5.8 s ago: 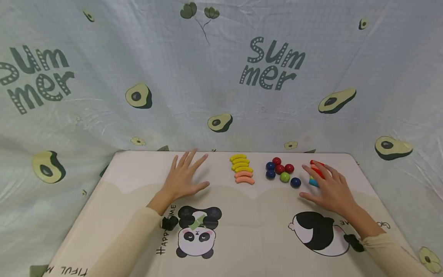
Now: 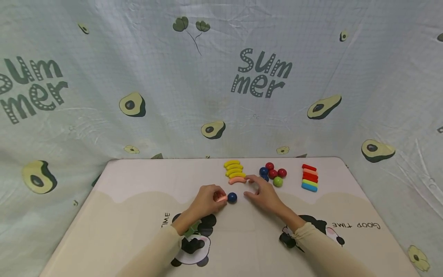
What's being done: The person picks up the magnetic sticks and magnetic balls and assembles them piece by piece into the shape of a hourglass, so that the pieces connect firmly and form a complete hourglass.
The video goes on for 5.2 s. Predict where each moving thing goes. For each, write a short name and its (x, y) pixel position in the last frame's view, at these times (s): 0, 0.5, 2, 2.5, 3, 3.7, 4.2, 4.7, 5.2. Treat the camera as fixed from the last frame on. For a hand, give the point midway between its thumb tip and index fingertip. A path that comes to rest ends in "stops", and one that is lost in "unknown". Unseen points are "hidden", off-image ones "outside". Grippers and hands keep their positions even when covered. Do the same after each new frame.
pink curved magnetic stick: (221, 199) (214, 200) (214, 200) (214, 200) (215, 200) (217, 201) (218, 200) (217, 208) (217, 215)
dark blue magnetic ball: (232, 198) (223, 198) (224, 197) (224, 196) (225, 196) (226, 196) (227, 195) (227, 195) (223, 198)
pink curved magnetic stick: (237, 180) (237, 180) (248, 189) (249, 193) (248, 197) (239, 198) (240, 196) stops
right hand: (241, 186) (237, 180) (243, 189) (244, 193) (243, 197) (235, 198) (236, 196) (235, 197) (240, 194)

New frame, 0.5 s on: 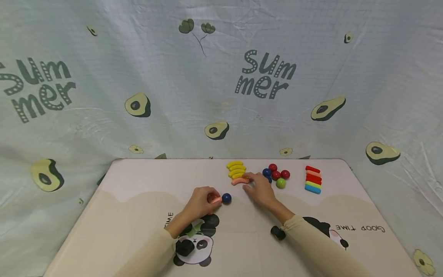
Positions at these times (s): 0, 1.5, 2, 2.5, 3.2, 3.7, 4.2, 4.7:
pink curved magnetic stick: (217, 200) (217, 200) (217, 200) (218, 201) (220, 201) (221, 200) (220, 209) (220, 215)
pink curved magnetic stick: (240, 181) (251, 190) (252, 194) (251, 198) (242, 198) (243, 197) (242, 197) (240, 195)
left hand: (218, 200) (218, 200) (219, 200) (220, 201) (221, 201) (224, 197) (229, 197) (225, 198)
right hand: (240, 181) (246, 190) (247, 194) (246, 198) (238, 198) (239, 197) (238, 197) (243, 195)

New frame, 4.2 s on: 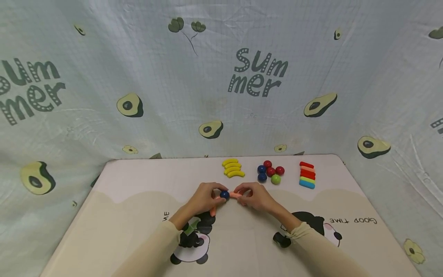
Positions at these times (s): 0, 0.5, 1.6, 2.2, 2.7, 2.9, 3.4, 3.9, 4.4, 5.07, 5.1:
pink curved magnetic stick: (214, 208) (214, 214) (217, 219) (216, 220) (216, 219) (217, 219) (218, 219) (218, 220) stops
dark blue magnetic ball: (224, 195) (220, 197) (215, 198) hidden hidden hidden hidden (215, 205) stops
pink curved magnetic stick: (236, 195) (234, 194) (226, 192) (225, 193) (225, 192) (225, 191) (224, 190) (222, 192) stops
green magnetic ball: (276, 179) (276, 179) (275, 180) (276, 182) (275, 182) (276, 181) (274, 182) (263, 189) (247, 192) (235, 194) (235, 194)
right hand: (233, 196) (238, 194) (274, 179) (273, 181) (273, 181) (272, 181) (271, 182) (260, 188) (244, 192) (232, 194) (232, 194)

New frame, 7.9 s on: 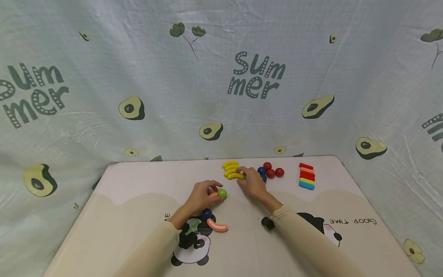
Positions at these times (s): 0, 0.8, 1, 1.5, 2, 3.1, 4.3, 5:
pink curved magnetic stick: (211, 198) (206, 203) (206, 203) (206, 203) (206, 203) (208, 206) stops
yellow curved magnetic stick: (236, 175) (241, 184) (245, 188) (245, 189) (247, 188) (239, 196) (232, 198) (232, 198)
right hand: (234, 176) (239, 186) (243, 190) (241, 190) (244, 190) (236, 197) (228, 199) (229, 198)

